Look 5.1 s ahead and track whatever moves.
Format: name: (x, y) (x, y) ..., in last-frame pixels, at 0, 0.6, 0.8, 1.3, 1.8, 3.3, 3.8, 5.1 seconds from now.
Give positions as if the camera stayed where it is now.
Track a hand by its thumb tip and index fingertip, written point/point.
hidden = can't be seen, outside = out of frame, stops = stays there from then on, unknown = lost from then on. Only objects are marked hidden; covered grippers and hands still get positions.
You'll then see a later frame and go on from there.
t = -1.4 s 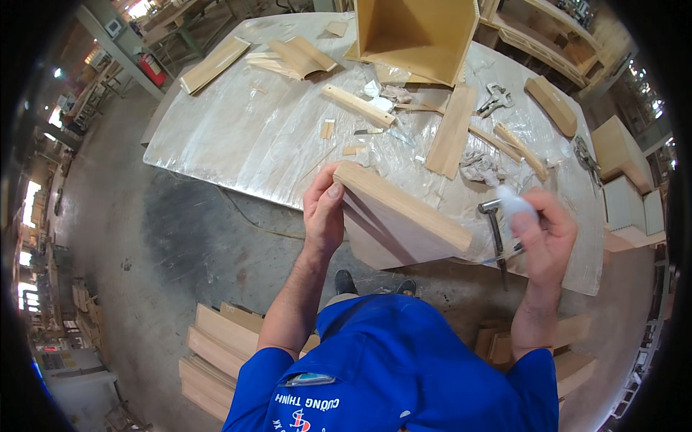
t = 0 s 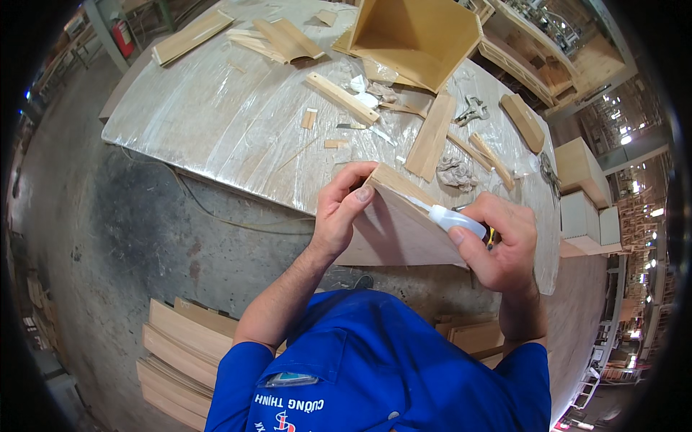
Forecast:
angled wooden panel: (402, 225) (402, 224) (402, 224) (403, 224) (404, 222) (346, 229) (391, 219) (412, 226)
small white glue bottle: (456, 221) (456, 218) (455, 217) (453, 213) (464, 219) (515, 256) hidden hidden
folded blue-gray sandpaper: hidden hidden hidden hidden hidden (495, 264) (538, 244) (413, 187)
left hand: (368, 190)/(379, 168) (369, 191)/(381, 168) (370, 192)/(381, 168) (370, 191)/(381, 167) (368, 191)/(379, 165) (294, 176)/(309, 154) (341, 180)/(342, 158) (381, 198)/(384, 166)
right hand: (456, 230)/(461, 223) (455, 225)/(460, 220) (454, 225)/(459, 220) (455, 222)/(458, 216) (465, 226)/(468, 220) (510, 265)/(514, 264) (540, 254)/(552, 241) (408, 199)/(406, 167)

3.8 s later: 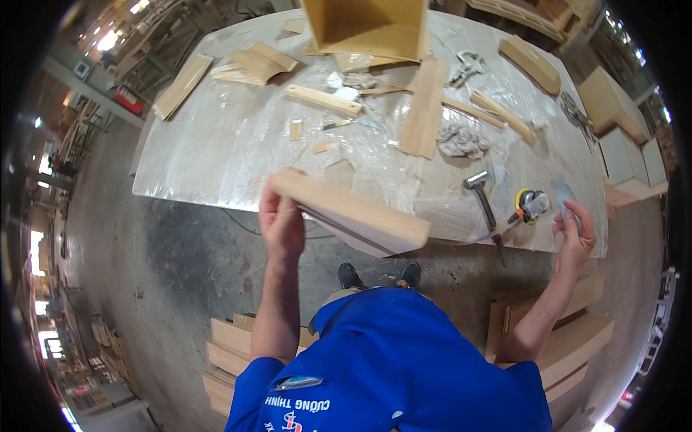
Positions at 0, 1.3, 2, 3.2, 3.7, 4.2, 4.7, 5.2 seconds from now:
angled wooden panel: (351, 216) (353, 223) (345, 217) (348, 212) (348, 217) (355, 210) (357, 209) (351, 198)
folded blue-gray sandpaper: (566, 201) (323, 185) (336, 184) (349, 184) (353, 184) (315, 169) (316, 172) (299, 129)
left hand: (283, 194)/(289, 171) (316, 202)/(320, 168) (322, 202)/(318, 167) (327, 201)/(324, 167) (329, 201)/(325, 167) (328, 196)/(324, 164) (333, 198)/(333, 165) (333, 192)/(327, 162)
right hand: (566, 215)/(579, 195) (318, 201)/(318, 167) (319, 197)/(323, 166) (332, 199)/(335, 170) (334, 201)/(338, 163) (300, 180)/(312, 161) (304, 188)/(311, 157) (288, 141)/(298, 120)

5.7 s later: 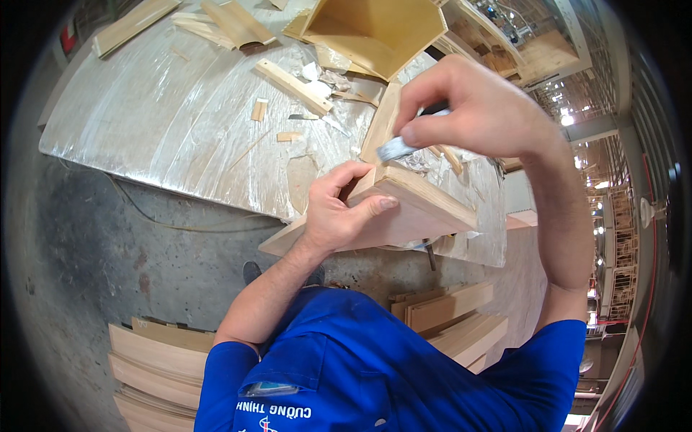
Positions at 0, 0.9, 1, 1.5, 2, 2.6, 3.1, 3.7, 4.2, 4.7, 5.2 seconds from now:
angled wooden panel: (405, 211) (406, 218) (401, 228) (408, 224) (414, 216) (421, 228) (415, 230) (399, 227) (393, 223) (389, 220) (414, 221)
folded blue-gray sandpaper: (405, 141) (431, 170) (397, 184) (399, 176) (429, 159) (392, 195) (420, 187) (372, 184) (498, 252) (470, 238) (459, 239)
left hand: (394, 204)/(384, 174) (390, 204)/(380, 176) (392, 207)/(383, 178) (397, 207)/(388, 177) (396, 210)/(386, 182) (406, 221)/(396, 193) (389, 207)/(384, 183) (356, 197)/(353, 174) (354, 198)/(346, 166) (352, 197)/(334, 155) (408, 235)/(401, 173)
right hand: (420, 138)/(410, 136) (427, 180)/(423, 156) (396, 190)/(399, 173) (413, 180)/(428, 171) (431, 159)/(440, 147) (405, 186)/(410, 181) (420, 199)/(423, 179) (376, 200)/(376, 170) (500, 258)/(494, 243) (472, 242)/(475, 235) (464, 246)/(455, 236)

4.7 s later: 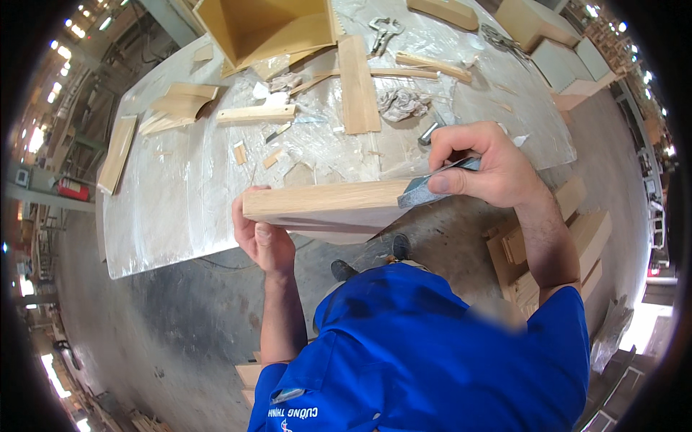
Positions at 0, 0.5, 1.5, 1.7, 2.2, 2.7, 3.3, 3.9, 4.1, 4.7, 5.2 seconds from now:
angled wooden panel: (335, 210) (339, 207) (349, 207) (349, 205) (349, 206) (361, 205) (341, 204) (336, 225) stops
small white glue bottle: (520, 140) (520, 140) (520, 140) (520, 140) (520, 140) (520, 140) (526, 139) (486, 162) (468, 184) (452, 191) (453, 184)
folded blue-gray sandpaper: (430, 186) (421, 192) (462, 172) (473, 176) (492, 189) hidden hidden (525, 150) (513, 168) (501, 178) (502, 172)
left hand: (261, 225)/(254, 186) (342, 223)/(289, 175) (361, 221)/(315, 184) (358, 218)/(313, 186) (339, 222)/(312, 185) (325, 216)/(294, 179) (276, 212)/(196, 171) (301, 234)/(258, 205) (302, 238)/(258, 208) (304, 233)/(262, 207) (304, 228)/(262, 204)
right hand: (432, 190)/(440, 176) (425, 201)/(420, 187) (455, 162)/(446, 157) (466, 163)/(458, 159) (491, 163)/(488, 170) (499, 173)/(492, 172) (521, 139)/(524, 141) (491, 169)/(487, 154) (475, 190)/(470, 177) (458, 201)/(456, 184) (460, 192)/(458, 178)

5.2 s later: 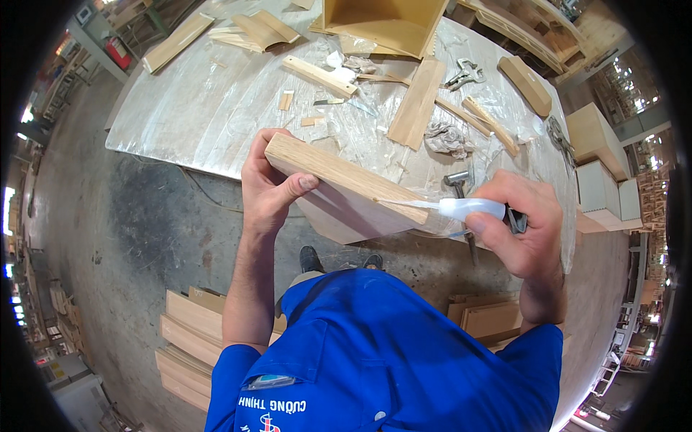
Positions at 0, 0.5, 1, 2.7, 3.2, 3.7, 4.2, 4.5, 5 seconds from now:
small white glue bottle: (471, 208) (484, 214) (484, 215) (463, 196) (499, 195) (508, 230) (505, 231) (504, 230) (505, 215)
folded blue-gray sandpaper: (517, 220) (525, 225) (526, 225) (508, 209) (538, 215) (539, 244) (534, 244) (534, 244) (537, 235)
left hand: (319, 179)/(293, 140) (321, 176)/(294, 135) (321, 174)/(296, 135) (327, 170)/(301, 133) (320, 169)/(297, 128) (316, 165)/(293, 124) (316, 165)/(294, 126) (318, 166)/(294, 126) (308, 170)/(296, 128)
right hand: (473, 220)/(478, 206) (487, 226)/(489, 212) (487, 224)/(488, 212) (468, 205)/(470, 199) (500, 201)/(500, 195) (507, 236)/(508, 231) (502, 238)/(504, 230) (500, 237)/(502, 228) (508, 221)/(506, 214)

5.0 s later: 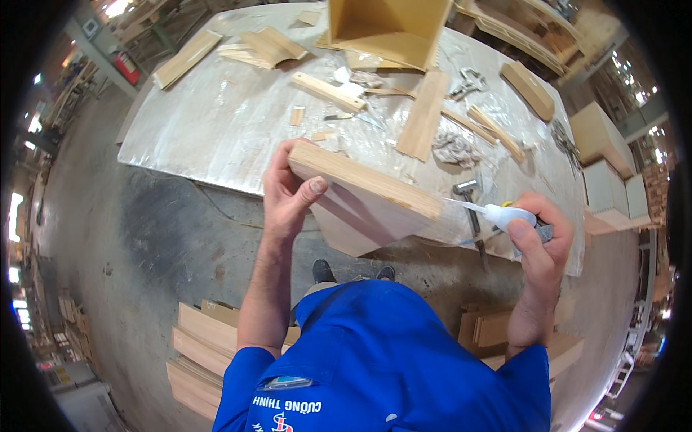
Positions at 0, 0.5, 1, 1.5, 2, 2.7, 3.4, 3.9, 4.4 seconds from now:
angled wooden panel: (365, 200) (354, 213) (351, 211) (355, 206) (354, 206) (342, 204) (336, 217) (345, 197) (364, 195)
small white glue bottle: (509, 217) (364, 178) (356, 172) (364, 170) (386, 176) (561, 220) (540, 231) (556, 226) hidden
folded blue-gray sandpaper: (541, 234) (435, 177) (426, 171) (435, 171) (450, 179) (561, 236) (516, 259) (462, 280) (482, 215)
left hand: (325, 183)/(311, 144) (298, 192)/(318, 163) (302, 190)/(318, 161) (303, 189)/(322, 159) (305, 189)/(318, 156) (277, 180)/(284, 149) (265, 177)/(272, 151) (294, 174)/(295, 150) (313, 175)/(315, 145)
right hand: (513, 223)/(511, 216) (391, 185)/(392, 174) (382, 180)/(385, 170) (391, 179)/(392, 171) (409, 184)/(412, 175) (553, 221)/(555, 222) (532, 234)/(540, 233) (470, 276)/(475, 255) (490, 200)/(490, 205)

